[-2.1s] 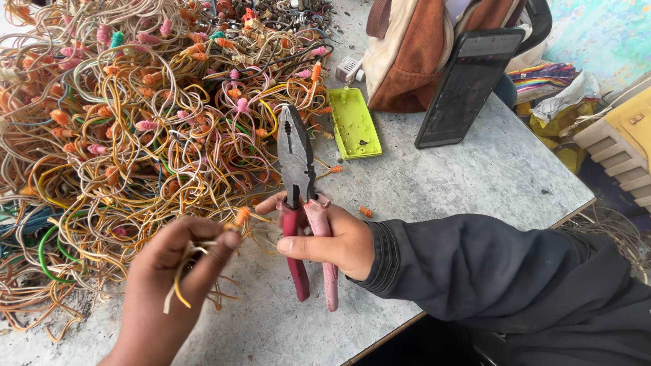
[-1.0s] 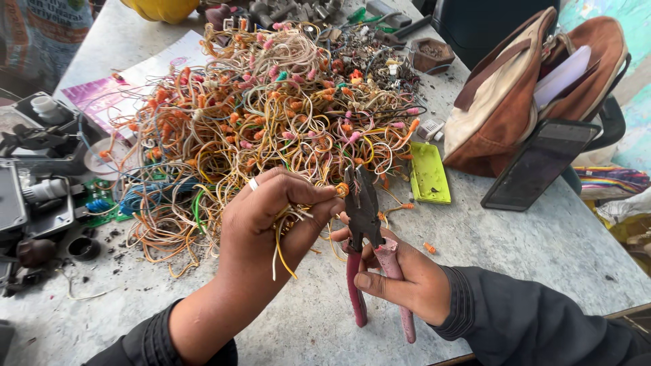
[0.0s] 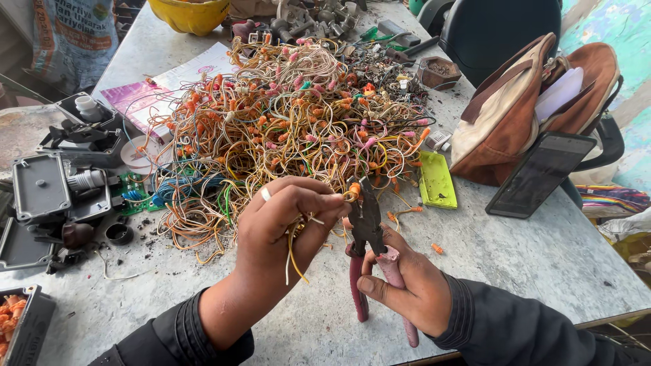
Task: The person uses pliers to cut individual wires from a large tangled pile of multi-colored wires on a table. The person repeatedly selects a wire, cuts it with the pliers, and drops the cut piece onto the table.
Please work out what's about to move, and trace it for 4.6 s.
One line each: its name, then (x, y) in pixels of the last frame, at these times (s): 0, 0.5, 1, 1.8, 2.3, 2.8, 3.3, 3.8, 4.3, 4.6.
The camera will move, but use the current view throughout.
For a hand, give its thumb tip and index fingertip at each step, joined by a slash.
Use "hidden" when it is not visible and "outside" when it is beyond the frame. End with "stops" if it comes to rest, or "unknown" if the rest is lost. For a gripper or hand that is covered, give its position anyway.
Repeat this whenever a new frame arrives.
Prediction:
pliers with red and pink handles: (370, 246) (373, 220) (367, 232) (371, 233) (374, 228) (363, 237) (366, 236) (385, 217) (422, 188) (423, 192)
small bunch of yellow and white wires: (299, 224) (282, 211) (270, 208) (297, 226) (297, 228) (284, 217) (298, 227) (274, 208) (282, 288) (282, 288)
left hand: (343, 211)/(331, 206) (324, 197)/(314, 191) (319, 193)/(310, 183) (336, 217)/(341, 206) (339, 218)/(335, 213) (325, 204)/(327, 196) (333, 216)/(340, 209) (318, 199)/(321, 188) (329, 228)/(331, 187) (319, 218)/(315, 209)
right hand: (362, 283)/(354, 228) (363, 254)/(355, 208) (361, 272)/(356, 214) (357, 264)/(345, 228) (352, 251)/(349, 248) (362, 267)/(342, 227) (365, 265)/(344, 245) (379, 248)/(356, 212) (411, 215)/(390, 182) (411, 220)/(392, 185)

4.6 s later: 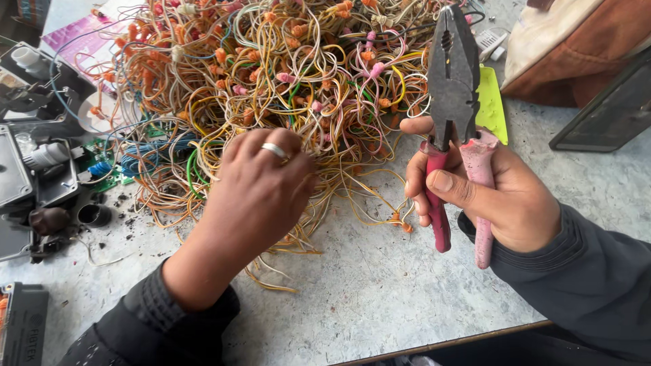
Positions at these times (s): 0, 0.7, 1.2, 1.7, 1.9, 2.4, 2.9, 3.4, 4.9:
pliers with red and pink handles: (455, 134) (432, 158) (419, 172) (416, 198) (431, 178) (431, 176) (422, 168) (422, 169) (407, 192)
short yellow wire with two orange caps: (400, 220) (362, 181) (390, 195) (386, 211) (380, 198) (367, 205) (358, 183) (357, 156) (355, 178)
left hand: (313, 177)/(306, 166) (341, 203)/(364, 159) (370, 209)/(372, 191) (376, 226)/(378, 158) (375, 216)/(380, 183) (374, 211)/(382, 192) (361, 190)/(365, 185) (358, 180)/(341, 172) (357, 192)/(340, 189)
right hand: (435, 179)/(408, 125) (422, 200)/(390, 152) (396, 218)/(387, 170) (397, 227)/(387, 183) (404, 213)/(396, 167) (403, 211)/(395, 160) (401, 202)/(393, 149) (414, 203)/(407, 151) (397, 245)/(382, 180)

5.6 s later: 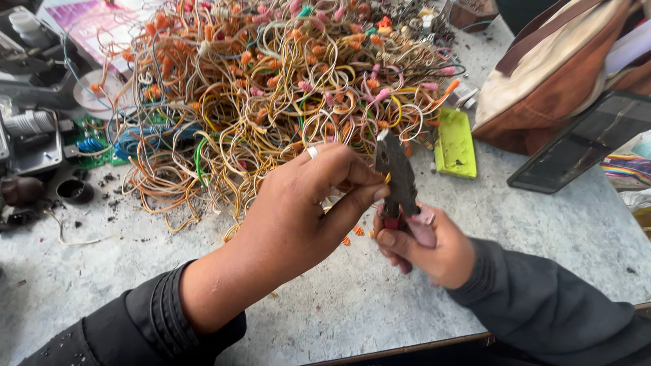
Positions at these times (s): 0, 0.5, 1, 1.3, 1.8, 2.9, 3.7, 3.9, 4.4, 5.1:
pliers with red and pink handles: (403, 205) (400, 208) (421, 192) (458, 201) (485, 153) (515, 148) (498, 157) (507, 155) (473, 156) (428, 170)
short yellow wire with two orange caps: (384, 180) (369, 177) (363, 203) hidden hidden hidden hidden hidden hidden hidden
handful of cut orange wire caps: hidden hidden hidden (399, 195) (399, 195) hidden hidden hidden (400, 119) outside
left hand: (376, 192)/(363, 182) (361, 186)/(355, 177) (372, 219)/(364, 202) (377, 249)/(376, 232) (378, 196)/(376, 187) (395, 200)/(407, 196) (479, 236)/(490, 224) (465, 204)/(473, 192) (391, 127)/(394, 103) outside
right hand: (382, 235)/(378, 232) (408, 240)/(364, 220) (435, 217)/(383, 201) (480, 232)/(404, 203) (494, 179)/(431, 155) (524, 170)/(453, 143) (511, 183)/(442, 152) (520, 182)/(453, 149) (478, 187)/(421, 153) (428, 190)/(394, 175)

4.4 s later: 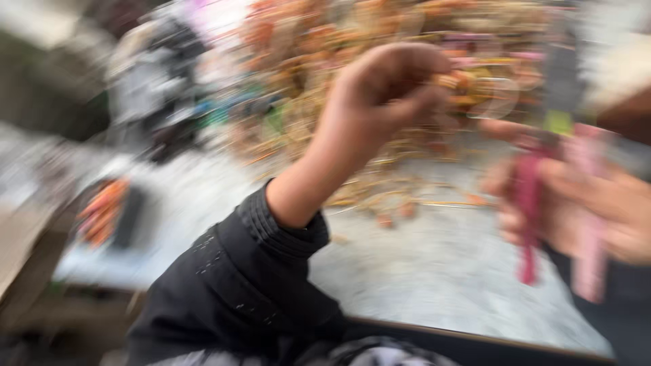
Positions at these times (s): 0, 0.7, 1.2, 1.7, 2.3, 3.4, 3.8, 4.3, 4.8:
pliers with red and pink handles: (559, 137) (511, 158) (501, 172) (481, 182) (458, 189) (460, 184) (461, 186) (480, 180) (467, 180)
handful of cut orange wire caps: (451, 83) (102, 189) hidden hidden hidden hidden hidden hidden hidden
bunch of yellow and white wires with orange caps: hidden (406, 208) (406, 208) (405, 180) (402, 137) (421, 143) (410, 155) (444, 144) (434, 137)
left hand: (444, 93)/(450, 68) (91, 187)/(102, 171) (207, 185)/(212, 158) (385, 217)/(411, 217) (399, 140)/(415, 124) (440, 149)/(445, 134) (437, 155)/(444, 139) (444, 148)/(446, 148) (423, 138)/(427, 150)
right hand: (557, 172)/(496, 133) (506, 180)/(471, 161) (501, 196)/(460, 168) (494, 210)/(446, 179) (468, 217)/(427, 189) (468, 214)/(438, 181) (467, 214)/(436, 188) (463, 209)/(445, 190) (466, 207)/(435, 186)

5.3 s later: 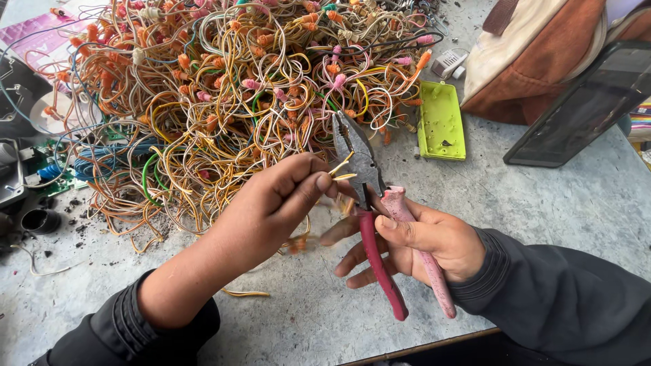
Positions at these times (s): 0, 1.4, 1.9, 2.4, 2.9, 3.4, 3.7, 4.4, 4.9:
pliers with red and pink handles: (372, 197) (388, 185) (381, 172) (394, 168) (406, 158) (373, 185) (370, 187) (366, 193) (365, 196)
bunch of yellow and white wires with orange caps: (338, 171) (316, 215) (323, 227) (316, 201) (312, 215) (264, 185) (269, 179) (302, 165) (314, 178)
left hand: (330, 180)/(335, 189) (312, 228)/(327, 206) (344, 225)/(343, 209) (330, 205)/(325, 183) (343, 216)/(344, 209) (309, 165)/(304, 167) (317, 157)/(311, 158) (340, 153)/(318, 157) (342, 168)/(331, 166)
right hand: (385, 218)/(339, 195) (389, 215)/(354, 182) (368, 217)/(355, 168) (374, 210)/(362, 161) (384, 201)/(375, 148) (372, 217)/(355, 187) (373, 224)/(353, 182) (371, 231)/(350, 190) (370, 232)/(348, 226)

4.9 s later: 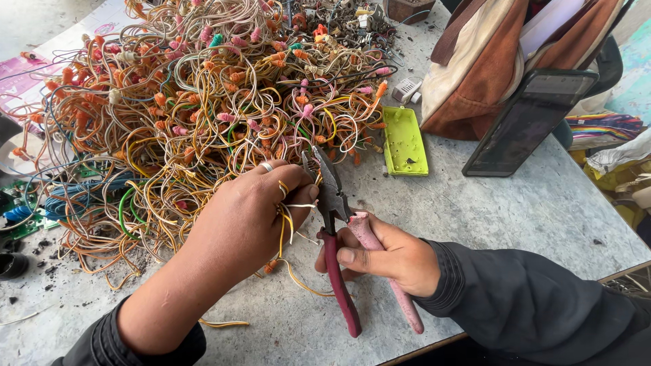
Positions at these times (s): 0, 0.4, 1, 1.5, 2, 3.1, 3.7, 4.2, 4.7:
pliers with red and pink handles: (339, 219) (343, 222) (363, 209) (359, 191) (356, 192) (383, 177) (345, 219) (335, 221) (332, 225)
bunch of yellow and white wires with orange caps: (289, 205) (287, 209) (250, 192) (290, 236) (293, 253) (289, 229) (249, 198) (267, 200) (280, 209)
left hand: (314, 194)/(304, 193) (316, 195)/(308, 188) (286, 169)/(286, 179) (335, 239)/(312, 246) (345, 267)/(303, 257) (329, 223)/(322, 207) (294, 185)/(286, 172) (296, 194)/(287, 183) (288, 211)/(302, 186)
right hand: (345, 252)/(325, 248) (343, 256)/(328, 253) (355, 236)/(333, 228) (340, 234)/(332, 206) (340, 235)/(328, 207) (360, 222)/(347, 185) (359, 270)/(328, 205) (356, 275)/(322, 214) (351, 283)/(314, 228)

